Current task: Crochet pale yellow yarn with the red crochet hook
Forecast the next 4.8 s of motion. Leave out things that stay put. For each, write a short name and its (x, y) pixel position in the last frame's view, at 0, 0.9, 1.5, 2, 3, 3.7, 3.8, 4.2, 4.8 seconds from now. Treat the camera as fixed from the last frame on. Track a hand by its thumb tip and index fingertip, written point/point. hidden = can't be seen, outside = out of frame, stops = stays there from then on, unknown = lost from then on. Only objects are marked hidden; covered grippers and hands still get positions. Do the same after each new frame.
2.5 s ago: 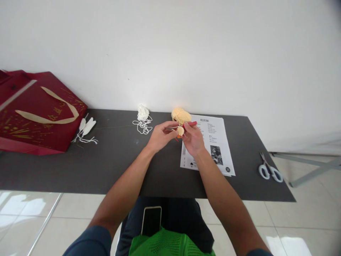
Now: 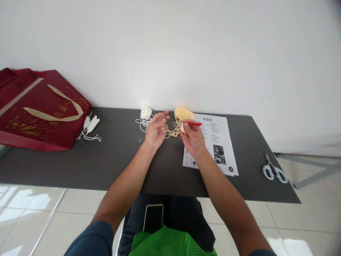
red crochet hook: (193, 124) (194, 123) (190, 126) (189, 126) (194, 123) (197, 125) (197, 126) (193, 131) (185, 136)
pale yellow crochet piece: (183, 129) (184, 128) (178, 129) (176, 128) (177, 128) (175, 127) (175, 127) (174, 128) (172, 127)
left hand: (166, 122)/(164, 115) (172, 134)/(181, 127) (180, 128)/(177, 118) (178, 127)/(173, 115) (176, 127)/(174, 118) (175, 126)/(171, 118) (174, 125)/(171, 118) (172, 124)/(169, 118) (172, 125)/(168, 118)
right hand: (184, 123)/(184, 123) (185, 123)/(185, 122) (180, 124)/(180, 123) (179, 124)/(181, 123) (186, 121)/(183, 124) (186, 123)/(186, 124) (187, 124)/(186, 124) (181, 128)/(181, 127) (176, 132)/(175, 128)

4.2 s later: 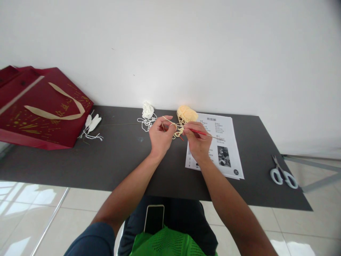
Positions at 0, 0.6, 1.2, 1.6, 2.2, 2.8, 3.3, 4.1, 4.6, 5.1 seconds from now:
red crochet hook: (198, 132) (189, 137) (193, 132) (200, 126) (201, 128) (199, 125) (196, 125) (195, 128) (192, 130) (198, 126)
left hand: (175, 124)/(172, 118) (175, 125)/(171, 117) (177, 125)/(175, 116) (179, 127)/(176, 116) (175, 127)/(177, 121) (178, 128)/(177, 122) (179, 126)/(177, 119) (179, 124)/(175, 113) (178, 123)/(176, 117) (181, 127)/(178, 117)
right hand: (185, 129)/(184, 127) (179, 133)/(179, 128) (181, 129)/(182, 125) (187, 126)/(189, 126) (188, 126)/(190, 126) (190, 124)/(192, 125) (189, 122)/(188, 123) (186, 126)/(186, 122) (183, 127)/(183, 124) (189, 124)/(190, 124)

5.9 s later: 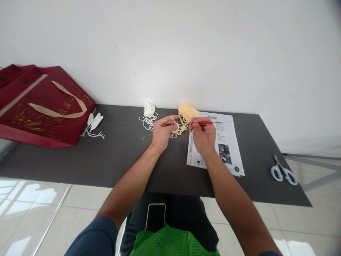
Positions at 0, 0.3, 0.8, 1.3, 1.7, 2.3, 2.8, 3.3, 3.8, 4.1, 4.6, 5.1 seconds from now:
red crochet hook: (203, 122) (203, 121) (202, 122) (197, 123) (196, 123) (195, 123) (201, 123) (202, 126) (191, 136) (189, 136) (196, 127) (201, 128)
left hand: (179, 126)/(179, 117) (179, 128)/(181, 120) (175, 130)/(178, 127) (183, 125)/(181, 121) (182, 125)/(180, 115) (180, 124)/(177, 114) (178, 124)/(176, 113) (178, 124)/(175, 113) (175, 121)/(171, 116) (178, 121)/(173, 114) (179, 122)/(176, 113) (179, 124)/(174, 111)
right hand: (193, 123)/(195, 123) (195, 121)/(196, 123) (195, 123)/(196, 124) (193, 120)/(192, 122) (192, 120)/(191, 123) (191, 119)/(188, 122) (193, 121)/(194, 124) (191, 124)/(194, 124) (183, 132)/(182, 129) (181, 133)/(180, 129) (186, 125)/(188, 123) (190, 125)/(191, 126)

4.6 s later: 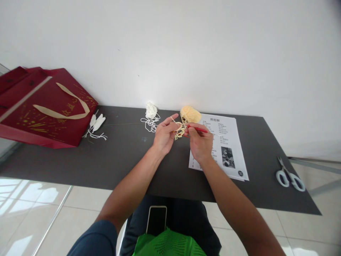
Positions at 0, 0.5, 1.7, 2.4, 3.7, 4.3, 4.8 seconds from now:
red crochet hook: (199, 129) (204, 131) (201, 125) (200, 127) (207, 126) (206, 125) (204, 125)
left hand: (181, 125)/(179, 115) (182, 126)/(176, 113) (183, 126)/(181, 122) (183, 125)/(178, 110) (182, 127)/(180, 115) (180, 132)/(183, 120) (180, 132)/(181, 126)
right hand: (189, 127)/(191, 125) (193, 128)/(194, 128) (195, 122)/(193, 123) (191, 125)/(191, 125) (197, 125)/(200, 125) stops

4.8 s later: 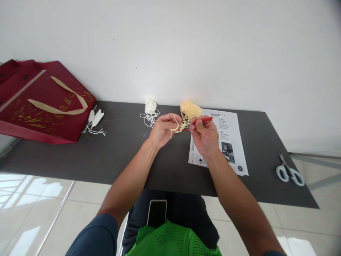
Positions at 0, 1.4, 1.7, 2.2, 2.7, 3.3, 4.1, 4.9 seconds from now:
red crochet hook: (204, 119) (205, 123) (203, 126) (193, 134) (201, 124) (207, 123) (204, 120) (199, 122)
left hand: (180, 127)/(180, 121) (179, 121)/(177, 109) (179, 120)/(176, 109) (180, 119)/(175, 111) (182, 120)/(180, 111) (180, 123)/(182, 113) (185, 123)/(184, 120) (183, 119)/(180, 109)
right hand: (197, 120)/(199, 120) (195, 120)/(197, 122) (193, 122)/(195, 122) (183, 131)/(182, 127) (190, 122)/(192, 121) (195, 122)/(196, 122) (198, 118)/(197, 119) (192, 119)/(192, 119)

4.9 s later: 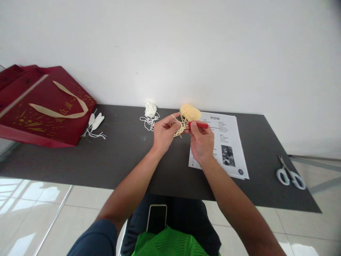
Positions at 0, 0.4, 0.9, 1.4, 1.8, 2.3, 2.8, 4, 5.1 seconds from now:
red crochet hook: (199, 125) (193, 136) (199, 125) (206, 123) (206, 124) (204, 124) (197, 125) (197, 125) (207, 129)
left hand: (183, 123)/(180, 113) (181, 122)/(178, 113) (183, 123)/(180, 114) (182, 123)/(180, 114) (180, 129)/(182, 121) (176, 132)/(181, 127) (184, 127)/(185, 122) (184, 127)/(181, 113) (181, 126)/(179, 114)
right hand: (192, 122)/(192, 123) (184, 132)/(184, 126) (191, 123)/(191, 122) (197, 122)/(200, 123) (196, 124)/(199, 125) (196, 125)/(200, 125) (192, 123)/(193, 123) (192, 122)/(192, 122) (195, 126)/(201, 127)

